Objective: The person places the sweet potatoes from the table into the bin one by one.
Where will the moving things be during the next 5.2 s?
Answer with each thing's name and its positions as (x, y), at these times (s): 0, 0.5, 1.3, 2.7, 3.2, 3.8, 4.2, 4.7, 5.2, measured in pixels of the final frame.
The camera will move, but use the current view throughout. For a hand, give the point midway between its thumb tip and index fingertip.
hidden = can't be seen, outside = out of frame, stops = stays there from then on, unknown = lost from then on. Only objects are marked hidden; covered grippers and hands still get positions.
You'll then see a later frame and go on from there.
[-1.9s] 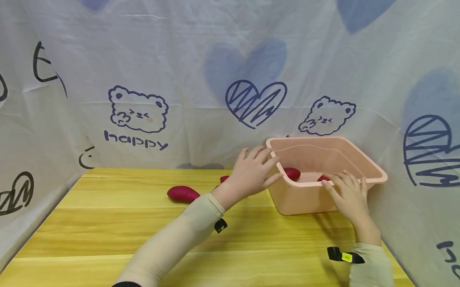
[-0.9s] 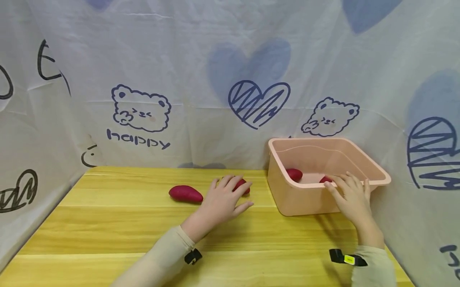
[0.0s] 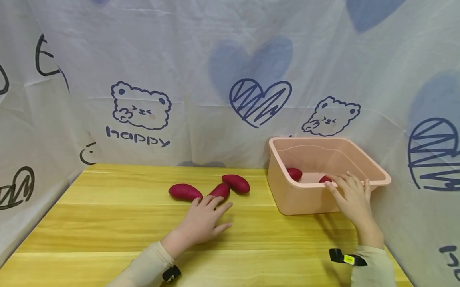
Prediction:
purple-red sweet potato: hidden hidden hidden (219, 206) (223, 205) (229, 201) (234, 196) (240, 189) (245, 183)
left hand: (231, 210) (226, 211) (220, 210) (222, 206) (226, 205) (232, 201) (236, 197) (242, 191) (249, 186)

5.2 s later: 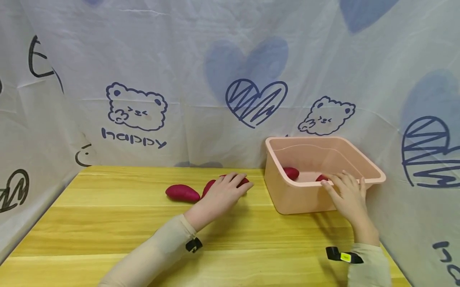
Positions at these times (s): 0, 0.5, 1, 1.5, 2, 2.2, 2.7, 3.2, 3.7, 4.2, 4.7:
purple-red sweet potato: (242, 183) (246, 178) (250, 172) (256, 166) (262, 160) (264, 156) (270, 151) (276, 147) (282, 144) (289, 141) (296, 142)
left hand: (246, 186) (250, 183) (252, 179) (256, 174) (264, 163) (267, 160) (272, 156) (278, 152) (284, 149) (289, 149) (295, 148)

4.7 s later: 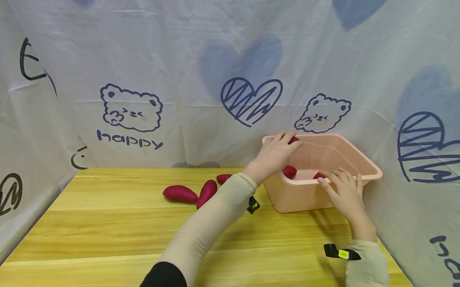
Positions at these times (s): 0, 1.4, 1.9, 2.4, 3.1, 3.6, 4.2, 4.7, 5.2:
purple-red sweet potato: (293, 140) (309, 149) (307, 151) (306, 151) hidden hidden hidden hidden hidden
left hand: (291, 146) (308, 152) (307, 155) (305, 155) (306, 158) (306, 158) (298, 153) (290, 153) (276, 155)

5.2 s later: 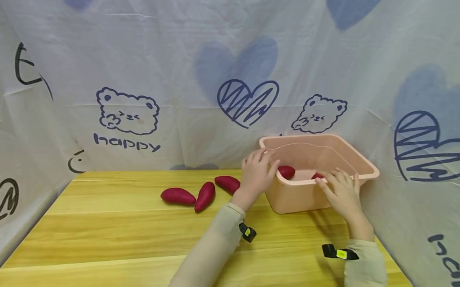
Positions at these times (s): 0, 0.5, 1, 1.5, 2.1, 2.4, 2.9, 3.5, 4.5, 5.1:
purple-red sweet potato: (228, 184) (228, 184) (228, 184) (228, 184) (228, 184) (227, 183) (226, 181) (227, 179) (232, 167) (240, 160)
left hand: (273, 156) (259, 161) (250, 168) (243, 175) (241, 180) (240, 184) (237, 185) (237, 181) (241, 170) (250, 165)

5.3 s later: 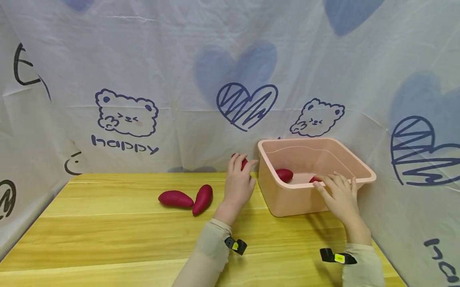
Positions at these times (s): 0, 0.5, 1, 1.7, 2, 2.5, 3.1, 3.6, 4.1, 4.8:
purple-red sweet potato: (242, 163) (248, 160) (256, 157) (267, 151) (271, 149) (279, 147) (286, 150) hidden hidden hidden
left hand: (250, 167) (257, 166) (264, 163) (275, 159) (278, 157) (287, 157) (291, 159) stops

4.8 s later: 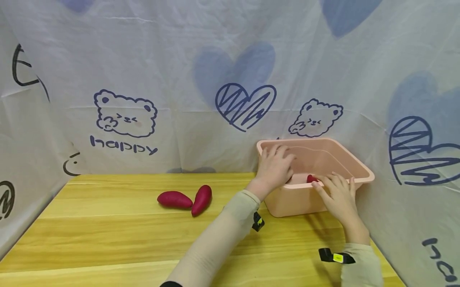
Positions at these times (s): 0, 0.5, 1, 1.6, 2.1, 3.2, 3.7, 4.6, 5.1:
left hand: (288, 161) (283, 163) (274, 166) (260, 171) (244, 178) (224, 184) (221, 188) (216, 187) (216, 186)

